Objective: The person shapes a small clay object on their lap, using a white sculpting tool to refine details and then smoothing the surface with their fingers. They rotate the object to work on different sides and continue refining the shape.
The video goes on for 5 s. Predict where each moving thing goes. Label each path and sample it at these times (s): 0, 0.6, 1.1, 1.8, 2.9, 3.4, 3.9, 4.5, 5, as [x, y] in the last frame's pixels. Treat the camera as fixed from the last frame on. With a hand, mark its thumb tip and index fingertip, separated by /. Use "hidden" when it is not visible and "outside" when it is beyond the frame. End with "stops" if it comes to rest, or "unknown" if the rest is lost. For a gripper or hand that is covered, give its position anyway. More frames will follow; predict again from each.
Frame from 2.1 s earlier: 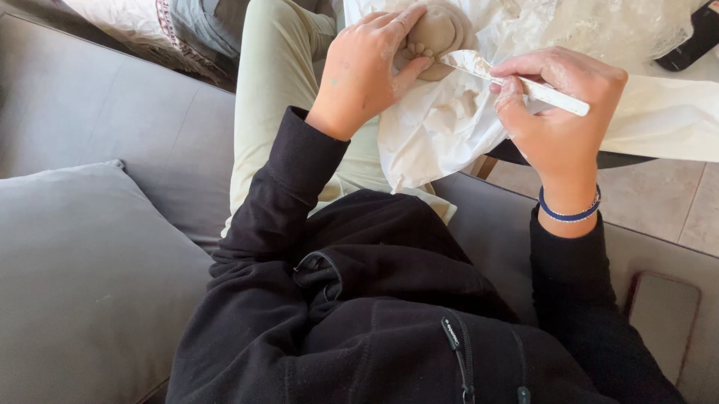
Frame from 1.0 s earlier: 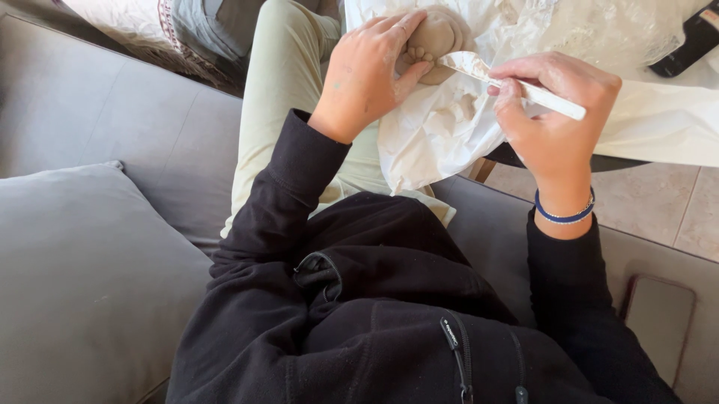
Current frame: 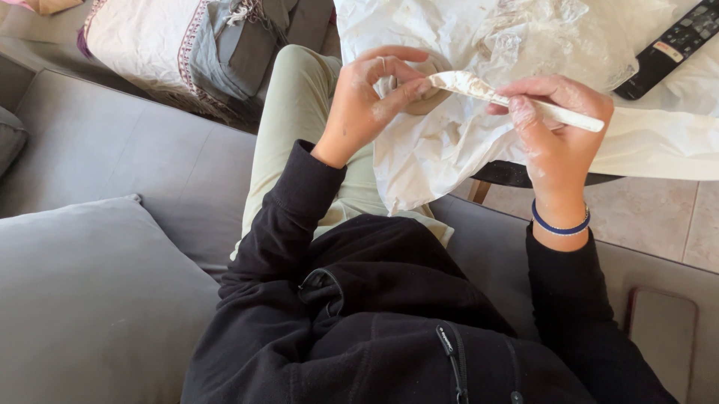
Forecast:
left hand: [423, 88]/[421, 83] [433, 102]/[417, 35] [422, 99]/[416, 43] [426, 96]/[403, 20] [424, 95]/[417, 34] [411, 101]/[420, 42] [416, 98]/[415, 39] [390, 62]/[387, 49] [387, 86]/[385, 77]

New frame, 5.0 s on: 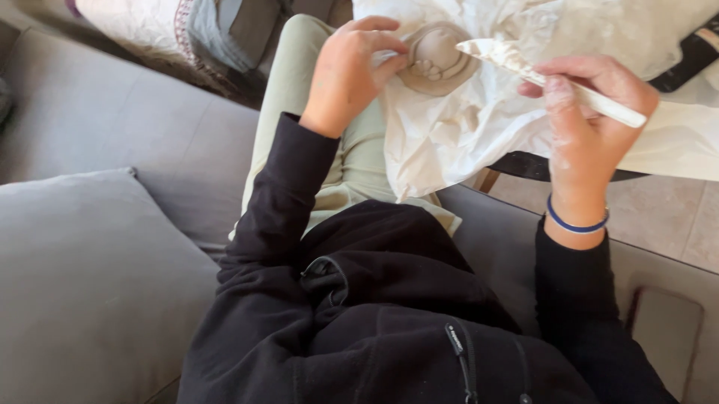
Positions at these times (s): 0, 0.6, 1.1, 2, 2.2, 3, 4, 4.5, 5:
white plastic sculpting knife: [548, 81] [535, 79] [489, 112] [549, 89] [604, 82] [533, 103] [511, 114] [517, 107] [532, 105]
left hand: [401, 61]/[400, 51] [417, 83]/[408, 57] [425, 95]/[408, 70] [413, 108]/[444, 56] [435, 122]/[455, 85] [433, 125]/[446, 91] [434, 126]/[446, 97] [432, 125]/[444, 96] [438, 130]/[450, 99]
right hand: [553, 72]/[546, 67] [523, 76]/[525, 38] [472, 106]/[464, 46] [529, 92]/[528, 74] [586, 99]/[576, 78] [516, 94]/[515, 90] [496, 108]/[492, 97] [508, 105]/[499, 96] [521, 103]/[514, 94]

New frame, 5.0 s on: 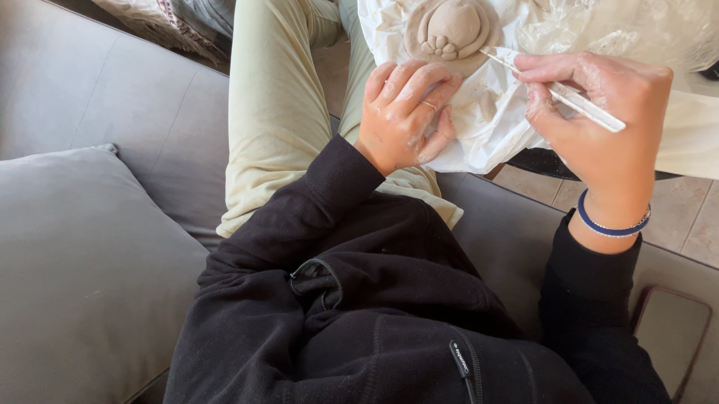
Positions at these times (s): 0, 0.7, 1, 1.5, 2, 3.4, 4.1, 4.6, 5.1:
white plastic sculpting knife: [553, 88] [353, 153] [518, 78] [557, 83] [547, 86] [468, 129] [298, 122] [318, 136] [364, 122]
left hand: [443, 111]/[457, 77] [299, 183]/[289, 135] [442, 91]/[449, 25] [484, 67]/[486, 25] [474, 61]/[481, 35] [410, 109]/[421, 62] [243, 170]/[229, 148] [257, 191]/[260, 175] [324, 128]/[316, 94]
right hand: [540, 84]/[533, 75] [352, 159]/[351, 146] [526, 57]/[531, 40] [572, 59]/[569, 47] [562, 64]/[563, 48] [469, 110]/[461, 98] [297, 87]/[294, 76] [315, 91]/[311, 84] [360, 75]/[360, 66]

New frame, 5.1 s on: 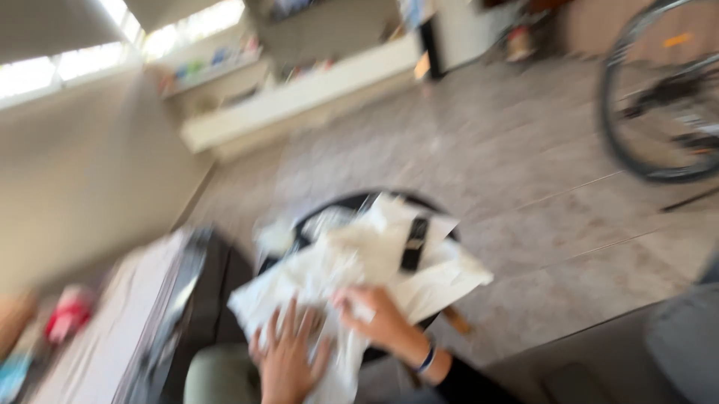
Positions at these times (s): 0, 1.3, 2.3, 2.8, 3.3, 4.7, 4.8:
small clay hat with flower: [301, 325] [301, 325] [458, 282] [464, 275] [501, 224] [497, 192] [491, 184]
white plastic sculpting knife: [356, 309] [479, 235] stops
left hand: [327, 341]/[309, 310] [403, 215]/[410, 182] [447, 246]/[450, 239] [458, 250]/[456, 238] [487, 216]/[484, 191] [433, 143]/[435, 119] [437, 164]/[445, 144]
right hand: [343, 313]/[340, 305] [441, 284]/[463, 229] [453, 279]/[457, 243] [464, 266]/[462, 241] [502, 225]/[504, 217] [466, 221]/[473, 150] [459, 207]/[469, 130]

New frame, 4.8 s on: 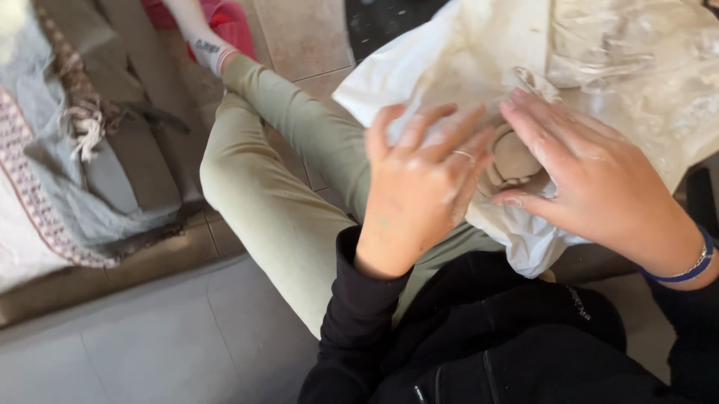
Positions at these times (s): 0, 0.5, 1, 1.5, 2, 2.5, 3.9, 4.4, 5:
small clay hat with flower: [517, 159] [516, 156] [515, 166] [513, 171] [524, 168] [595, 169] [678, 196] outside outside
left hand: [483, 159]/[487, 129] [458, 163]/[464, 127] [449, 158]/[456, 126] [454, 163]/[460, 118] [447, 161]/[459, 122] [455, 158]/[461, 129] [613, 153]/[684, 83] [657, 313]/[628, 182] outside
right hand: [497, 200]/[506, 102] [489, 186]/[488, 100] [506, 157]/[482, 136] [503, 158]/[494, 140] [524, 172]/[505, 139] [611, 196]/[560, 158] outside/[654, 142] outside outside

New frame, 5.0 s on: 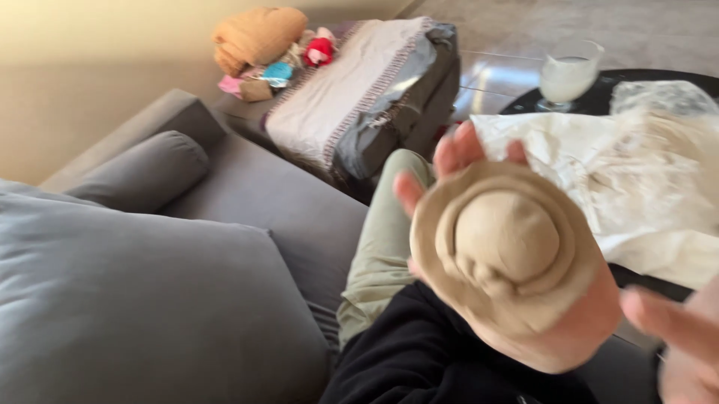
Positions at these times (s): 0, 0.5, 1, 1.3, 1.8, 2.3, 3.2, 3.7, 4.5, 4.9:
small clay hat with flower: [503, 244] [562, 285] [618, 304] [626, 309] [608, 297] [628, 304] [584, 272] [597, 281] [610, 280] [597, 273]
left hand: [425, 255]/[440, 162] [476, 245]/[517, 173] [528, 248]/[623, 173] [539, 254]/[642, 167] [530, 247]/[619, 143] [571, 256]/[663, 135] [530, 223]/[620, 135] [532, 236]/[629, 135] [538, 236]/[639, 139] [524, 231]/[619, 134]
right hand: [637, 397]/[575, 282] outside/[587, 310] outside/[620, 314] outside/[630, 316] outside/[616, 309] [702, 312]/outside [619, 347]/[659, 355] [618, 337]/[645, 325] [630, 334]/[680, 343] [618, 320]/[694, 366]

